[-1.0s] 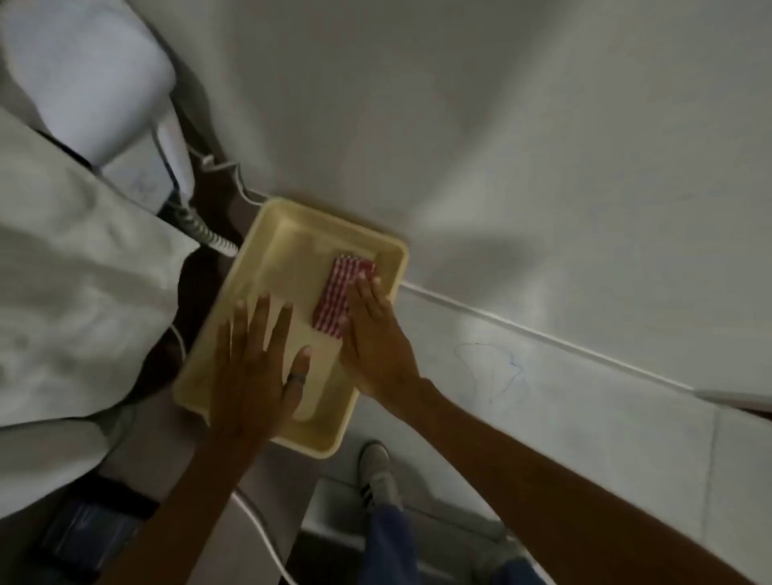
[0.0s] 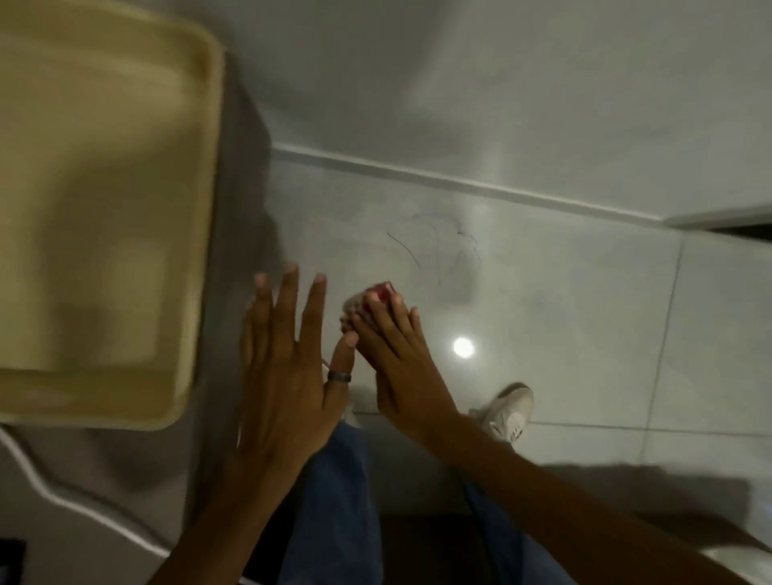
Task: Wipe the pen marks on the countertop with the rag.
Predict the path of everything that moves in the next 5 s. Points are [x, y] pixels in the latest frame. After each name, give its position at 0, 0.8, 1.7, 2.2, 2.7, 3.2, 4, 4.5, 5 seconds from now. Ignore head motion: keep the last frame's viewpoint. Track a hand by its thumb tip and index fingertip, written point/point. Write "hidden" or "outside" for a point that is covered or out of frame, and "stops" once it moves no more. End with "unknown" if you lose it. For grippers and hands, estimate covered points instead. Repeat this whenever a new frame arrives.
red and white checkered rag: [372, 309] [474, 278] [477, 237] [466, 234] [440, 309] [444, 211] [423, 220] [416, 309] [405, 220]
left hand: [347, 333]/[311, 273] [389, 285]/[383, 261] stops
right hand: [388, 360]/[362, 309] [453, 286]/[469, 265] [456, 244]/[474, 223] [445, 244]/[461, 220] [415, 326]/[433, 300] [422, 223]/[438, 198] [403, 235]/[415, 208] [396, 330]/[407, 303] [385, 234]/[394, 208]

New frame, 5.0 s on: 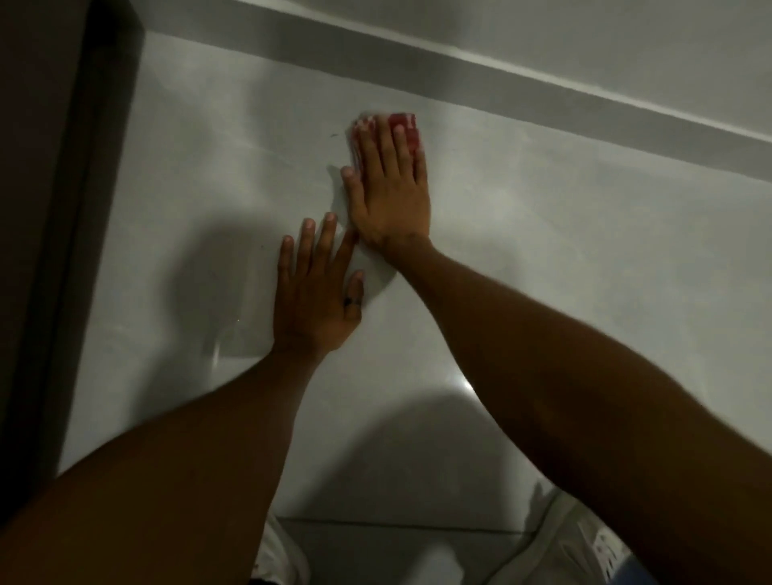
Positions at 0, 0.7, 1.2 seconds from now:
red and white checkered rag: [387, 144] [524, 166] [394, 281]
left hand: [357, 268]/[344, 219] [354, 270]/[345, 223] [349, 258]/[348, 259]
right hand: [348, 168]/[368, 124] [491, 171]/[527, 141] [398, 261]/[389, 227]

